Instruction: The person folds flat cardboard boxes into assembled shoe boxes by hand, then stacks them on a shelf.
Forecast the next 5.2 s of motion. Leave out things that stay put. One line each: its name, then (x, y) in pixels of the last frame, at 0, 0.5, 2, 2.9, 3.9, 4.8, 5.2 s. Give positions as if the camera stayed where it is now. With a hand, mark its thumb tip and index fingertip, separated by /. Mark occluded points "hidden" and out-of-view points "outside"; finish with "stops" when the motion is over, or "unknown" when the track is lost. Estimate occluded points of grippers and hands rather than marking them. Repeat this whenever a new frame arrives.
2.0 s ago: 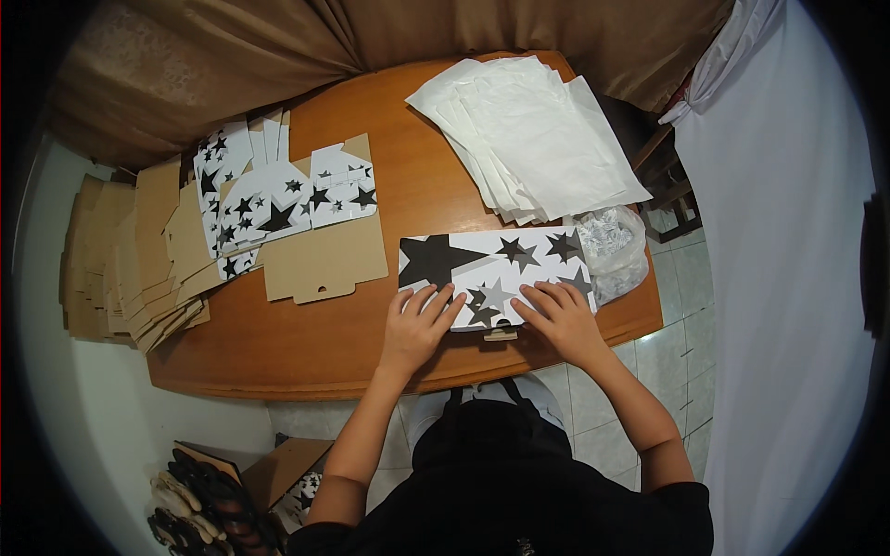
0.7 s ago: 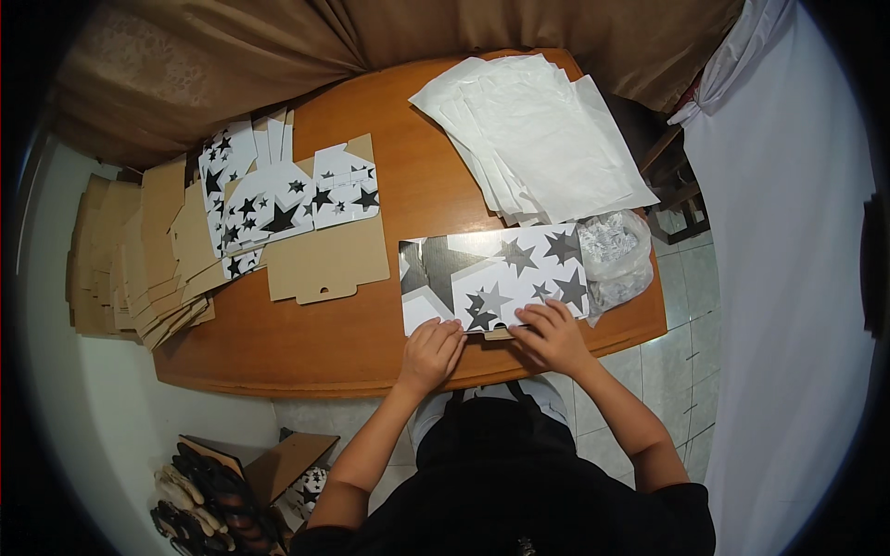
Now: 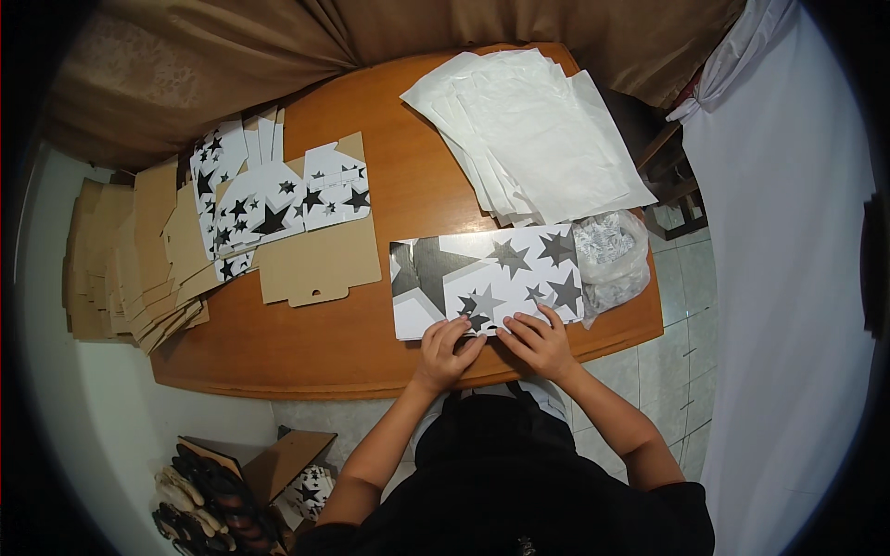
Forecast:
star-patterned shoe box: (485, 279) (485, 281) (476, 275) (461, 275) (450, 347) outside hidden
left hand: (474, 344)/(483, 337) (475, 343)/(485, 340) (495, 325)/(488, 287) (435, 389)/(419, 341) (464, 428)/(431, 414) outside unknown
right hand: (512, 345)/(503, 333) (512, 348)/(504, 337) (515, 234)/(509, 220) (510, 354)/(525, 317) (496, 395)/(465, 400) outside unknown

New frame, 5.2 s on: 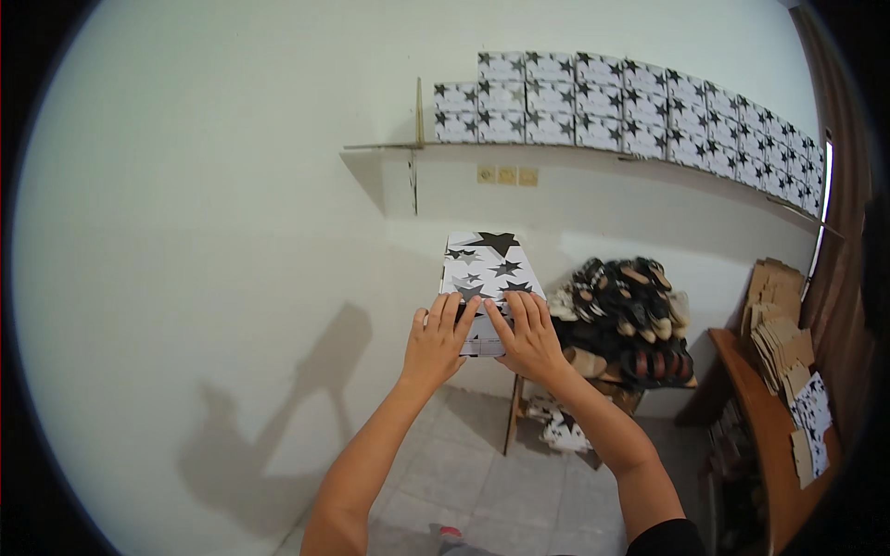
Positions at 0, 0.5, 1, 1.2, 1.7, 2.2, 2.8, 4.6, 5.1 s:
star-patterned shoe box: (489, 284) (427, 96) (437, 65) (444, 65) (452, 65) (451, 71) (451, 71) hidden hidden
left hand: (457, 347)/(471, 294) (405, 149)/(412, 106) (417, 89)/(417, 54) (432, 85)/(428, 49) (450, 90)/(436, 68) (454, 103)/(448, 85) (525, 149)/(523, 132) (778, 464)/(787, 453) (785, 462)/(797, 451)
right hand: (498, 342)/(486, 297) (445, 139)/(423, 105) (447, 85)/(424, 53) (456, 82)/(435, 48) (455, 84)/(459, 61) (462, 97)/(475, 81) (540, 158)/(547, 143) (778, 475)/(789, 476) (794, 466)/(802, 464)

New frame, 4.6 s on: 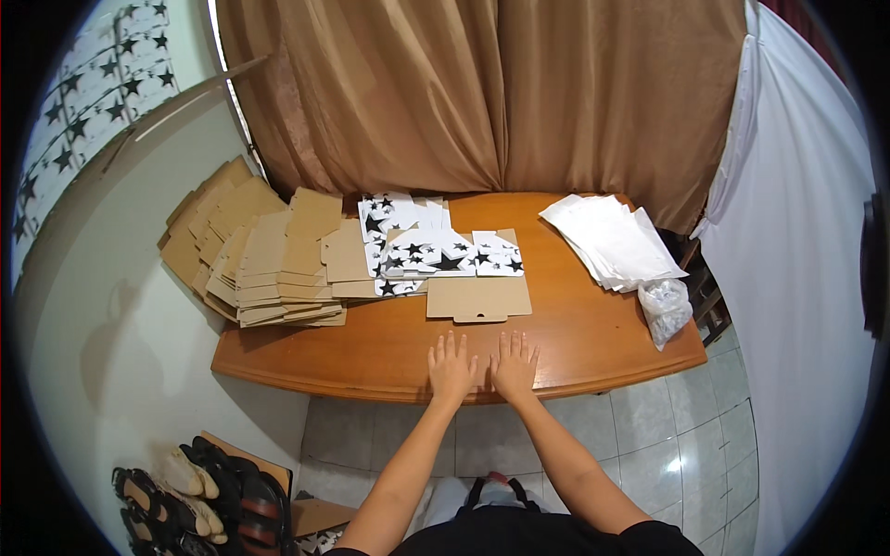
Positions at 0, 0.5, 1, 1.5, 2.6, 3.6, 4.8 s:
star-patterned shoe box: (462, 270) (461, 267) (460, 275) (493, 294) (530, 289) stops
left hand: (474, 360)/(462, 337) (459, 305)/(454, 280) (460, 312)/(452, 292) (482, 272)/(479, 278) (477, 309)/(484, 310) (519, 321)/(507, 292) (503, 301)/(506, 292)
right hand: (491, 359)/(503, 335) (476, 293)/(480, 274) (471, 278)/(479, 263) (497, 296)/(497, 288) (542, 285)/(549, 263) (528, 296)/(542, 268) (526, 317)/(537, 290)

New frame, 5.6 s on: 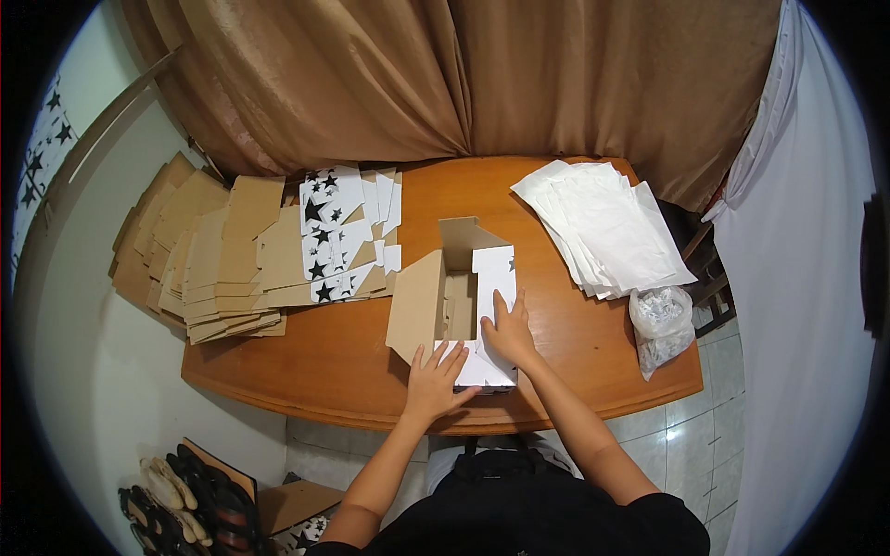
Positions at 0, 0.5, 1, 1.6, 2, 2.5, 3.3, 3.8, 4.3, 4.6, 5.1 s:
star-patterned shoe box: (467, 313) (465, 313) (464, 320) (462, 322) (463, 320) (506, 321) (524, 316) (526, 317) (525, 315) (514, 281) (500, 295)
left hand: (473, 383)/(464, 351) (492, 390)/(482, 349) (468, 254)/(475, 222) (453, 308)/(461, 294) (458, 291)/(474, 273) (454, 308)/(460, 281) (473, 335)/(473, 319) (493, 356)/(493, 328) (463, 291)/(454, 289) (431, 254)/(441, 262) (440, 337)/(421, 320)
right hand: (484, 320)/(498, 292) (490, 322)/(497, 298) (471, 329)/(496, 299) (478, 333)/(495, 297) (478, 333)/(496, 295) (525, 315)/(500, 289) (572, 315)/(574, 289) (541, 346)/(541, 328) (592, 297)/(596, 292) (603, 262)/(590, 269) (566, 326)/(572, 315)

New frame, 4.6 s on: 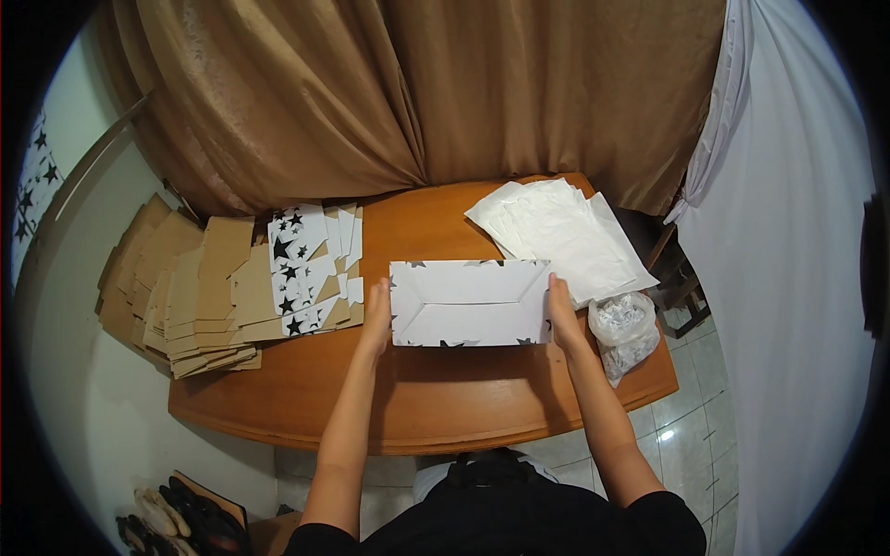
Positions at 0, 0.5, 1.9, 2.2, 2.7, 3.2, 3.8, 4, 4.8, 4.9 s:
star-patterned shoe box: (469, 303) (457, 317) (434, 329) (436, 347) (430, 345) (435, 352) (439, 359) (429, 352) (434, 326) (435, 321)
left hand: (384, 284)/(397, 290) (402, 362)/(383, 347) (436, 376)/(440, 342) (382, 362)/(374, 338) (363, 362)/(352, 345) (359, 372)/(357, 362) (359, 375)/(365, 365) (354, 402)/(353, 386) (371, 392)/(378, 384) (378, 387)/(383, 377)
right hand: (553, 276)/(543, 284) (526, 342)/(530, 331) (462, 318)/(454, 300) (442, 307)/(440, 305) (426, 286)/(406, 268) (400, 403)/(378, 388) (431, 383)/(411, 372) (456, 373)/(445, 361) (513, 375)/(506, 367) (517, 371)/(509, 361)

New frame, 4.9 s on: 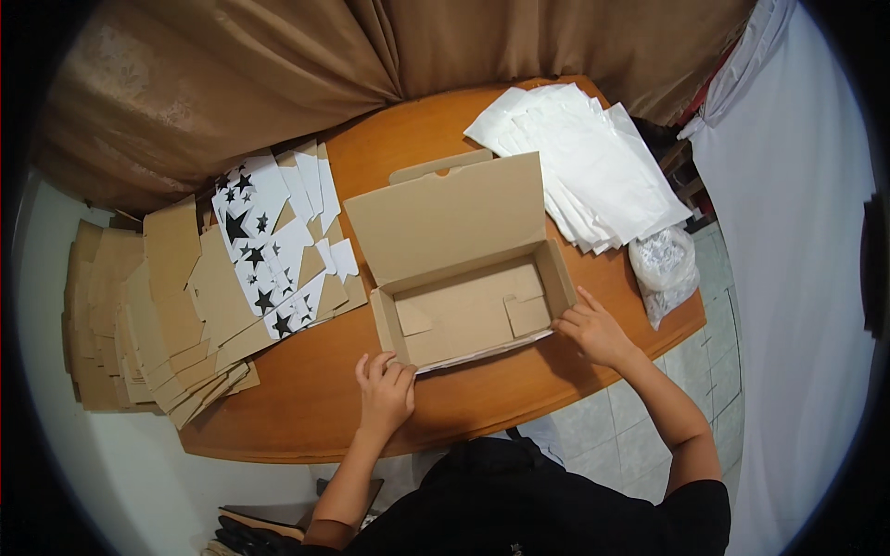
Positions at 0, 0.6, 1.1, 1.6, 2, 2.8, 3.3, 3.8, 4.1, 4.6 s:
white tissue paper sheet: (588, 161) (593, 159) (613, 157) (491, 233) (468, 270) (474, 298) (473, 299) (500, 296) (520, 306) (569, 322)
left hand: (411, 381)/(414, 369) (607, 244)/(607, 212) (537, 196)/(516, 186) (377, 375)/(379, 375) (409, 378)/(412, 372) (478, 332)/(455, 285) (474, 332)/(452, 285) (428, 331)/(433, 291) (459, 331)/(464, 293) (551, 326)/(543, 304)
right hand: (569, 334)/(559, 324) (654, 213)/(651, 198) (727, 94)/(717, 88) (659, 234)/(653, 230) (596, 298)/(581, 290) (488, 334)/(459, 292) (497, 332)/(463, 288) (548, 282)/(533, 262) (571, 298)/(562, 274) (623, 292)/(617, 284)

